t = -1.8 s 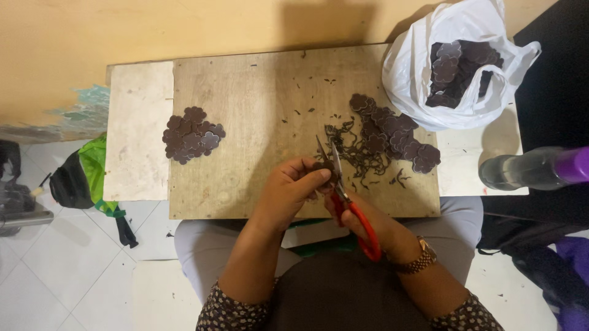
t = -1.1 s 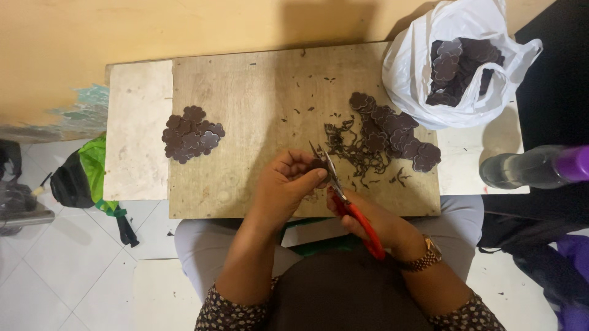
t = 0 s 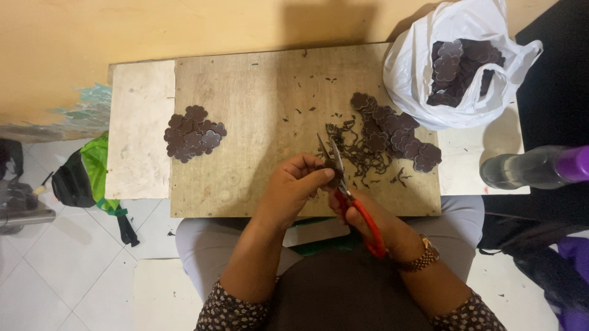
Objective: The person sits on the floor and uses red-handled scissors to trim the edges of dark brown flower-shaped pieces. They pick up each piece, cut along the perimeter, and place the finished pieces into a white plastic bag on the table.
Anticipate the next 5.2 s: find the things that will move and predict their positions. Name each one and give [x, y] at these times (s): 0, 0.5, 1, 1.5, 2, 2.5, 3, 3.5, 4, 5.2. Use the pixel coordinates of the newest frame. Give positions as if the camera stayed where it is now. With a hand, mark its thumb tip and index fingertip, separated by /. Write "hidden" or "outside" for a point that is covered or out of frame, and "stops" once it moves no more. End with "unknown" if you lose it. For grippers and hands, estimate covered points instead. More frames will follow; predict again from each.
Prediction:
red-handled scissors: [346, 193] [362, 209] [347, 181] [341, 176] [339, 194] [340, 208] [336, 221] [330, 236] [335, 260] [321, 277]
dark brown flower-shaped piece: [330, 174] [347, 188] [333, 161] [327, 156] [322, 176] [321, 190] [319, 205] [310, 215] [314, 234] [297, 257]
left hand: [327, 172]/[325, 168] [345, 186]/[342, 183] [329, 154]/[333, 153] [322, 149]/[325, 149] [319, 168]/[323, 166] [317, 181]/[319, 180] [315, 197]/[317, 194] [307, 206]/[309, 204] [310, 224]/[312, 223] [294, 249]/[298, 248]
right hand: [350, 212]/[325, 202] [357, 226]/[348, 216] [344, 192]/[340, 196] [337, 192]/[323, 183] [336, 210]/[331, 209] [335, 222]/[336, 223] [334, 243]/[320, 230] [328, 251]/[327, 248] [332, 285]/[325, 267] [314, 296]/[319, 291]

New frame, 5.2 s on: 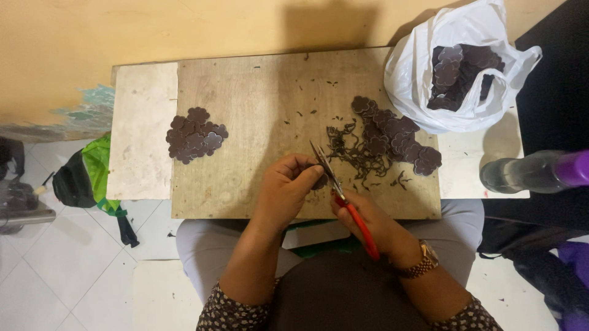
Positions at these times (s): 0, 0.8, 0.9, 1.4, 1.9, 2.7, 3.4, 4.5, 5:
red-handled scissors: [342, 198] [324, 205] [324, 204] [315, 209] [315, 229] [314, 231] [364, 200] [395, 186] [399, 187]
dark brown flower-shaped piece: [318, 177] [293, 178] [293, 177] [286, 180] [282, 198] [275, 195] [300, 180] [250, 169] [224, 159]
left hand: [316, 169]/[320, 169] [300, 175]/[301, 175] [300, 176]/[301, 176] [286, 185]/[290, 178] [288, 200]/[292, 199] [283, 200]/[288, 196] [297, 186]/[307, 172] [240, 183]/[243, 171] [219, 166]/[221, 163]
right hand: [337, 211]/[339, 216] [318, 219]/[325, 222] [319, 219]/[325, 223] [309, 226]/[312, 231] [307, 245]/[312, 245] [307, 243]/[314, 247] [359, 208]/[351, 216] [378, 187]/[377, 198] [383, 187]/[380, 200]

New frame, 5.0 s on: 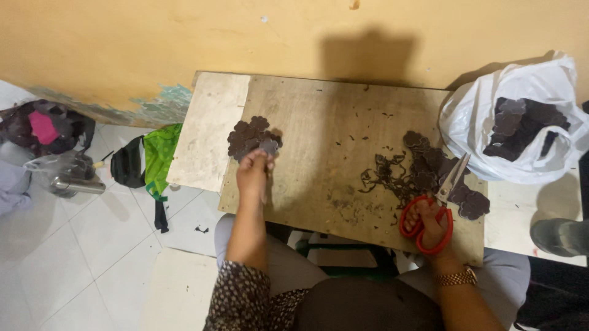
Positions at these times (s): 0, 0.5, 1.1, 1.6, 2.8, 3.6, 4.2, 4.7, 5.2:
red-handled scissors: [439, 200] [442, 203] [493, 211] [491, 203] [578, 178] [548, 175] [464, 158] [429, 167] [425, 168]
dark brown flower-shaped piece: hidden hidden hidden [425, 175] [464, 163] [435, 157] [419, 113] [423, 116] [412, 104]
left hand: [265, 152]/[267, 149] [294, 156]/[257, 146] [425, 216]/[408, 165] [424, 177]/[423, 165] [449, 168]/[450, 159] [410, 142]/[407, 127] [405, 120]/[403, 110] [406, 119]/[410, 111] [408, 115]/[406, 99]
right hand: [422, 198]/[417, 211] [427, 197]/[422, 207] [481, 199]/[471, 210] [473, 191]/[462, 202] [490, 165]/[513, 174] [455, 171]/[489, 173] [413, 171]/[426, 163] [391, 186]/[396, 179] [395, 185]/[392, 175]

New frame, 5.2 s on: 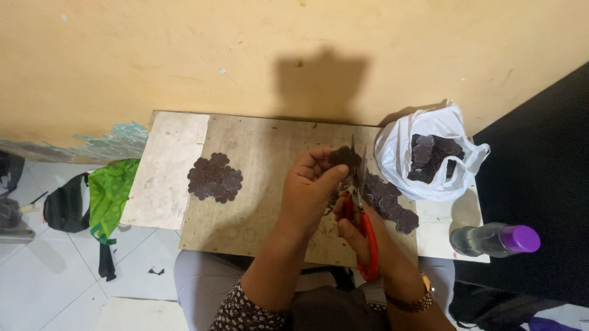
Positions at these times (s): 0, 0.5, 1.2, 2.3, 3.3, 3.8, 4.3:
dark brown flower-shaped piece: [345, 159] [353, 162] [348, 163] [350, 165] [341, 167] [339, 168] [342, 173]
left hand: [342, 168]/[341, 155] [350, 171]/[342, 167] [350, 171]/[343, 167] [353, 170]/[343, 173] [343, 172]/[333, 173] stops
right hand: [338, 222]/[336, 213] [345, 226]/[339, 216] [348, 222]/[341, 207] [359, 216]/[340, 214] [358, 217]/[347, 224] [353, 217]/[347, 224] [358, 225]/[347, 227]

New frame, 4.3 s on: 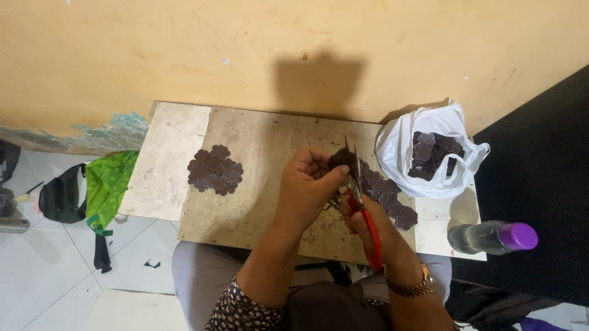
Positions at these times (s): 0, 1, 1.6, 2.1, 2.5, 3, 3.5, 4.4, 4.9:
red-handled scissors: [360, 203] [360, 208] [373, 161] [376, 158] [372, 159] [373, 216] [370, 216] [372, 223] [371, 223]
dark brown flower-shaped piece: [342, 162] [337, 164] [307, 155] [307, 156] [313, 157] [351, 169] [357, 176] [357, 186] [356, 188]
left hand: [344, 167]/[335, 162] [340, 172]/[333, 162] [307, 161]/[299, 153] [309, 160]/[305, 154] [314, 162]/[311, 155] [348, 179]/[345, 168] [357, 185]/[352, 180] [356, 194]/[352, 187] [356, 195]/[353, 189]
right hand: [356, 214]/[345, 217] [354, 215]/[349, 220] [352, 180]/[387, 158] [364, 174]/[392, 153] [363, 176]/[389, 157] [359, 231]/[352, 216] [363, 228]/[346, 217] [363, 236]/[352, 226] [367, 234]/[353, 231]

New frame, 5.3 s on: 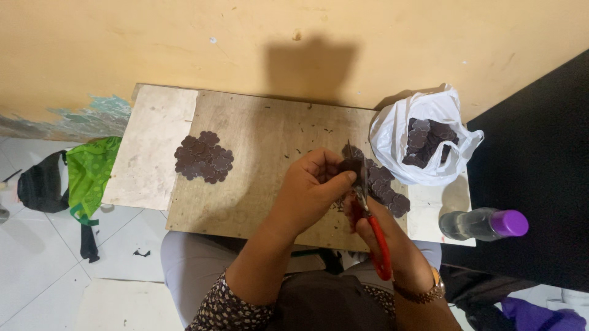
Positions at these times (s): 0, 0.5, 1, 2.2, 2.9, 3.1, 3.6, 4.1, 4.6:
dark brown flower-shaped piece: [351, 169] [358, 175] [362, 178] [363, 184] [357, 189] [354, 191] [356, 186] [350, 184] [347, 183]
left hand: [351, 176]/[348, 173] [357, 180]/[355, 181] [358, 180]/[357, 181] [359, 181]/[358, 180] [358, 185]/[355, 184] [357, 187]/[355, 185] [358, 180]/[356, 180] [353, 180]/[352, 176] [350, 179]/[350, 175]
right hand: [358, 220]/[345, 216] [371, 219]/[344, 215] [373, 218]/[345, 213] [375, 227]/[346, 213] [368, 227]/[350, 222] [369, 225]/[351, 226] [365, 219]/[348, 222] [364, 217]/[355, 228] [361, 221]/[355, 228]

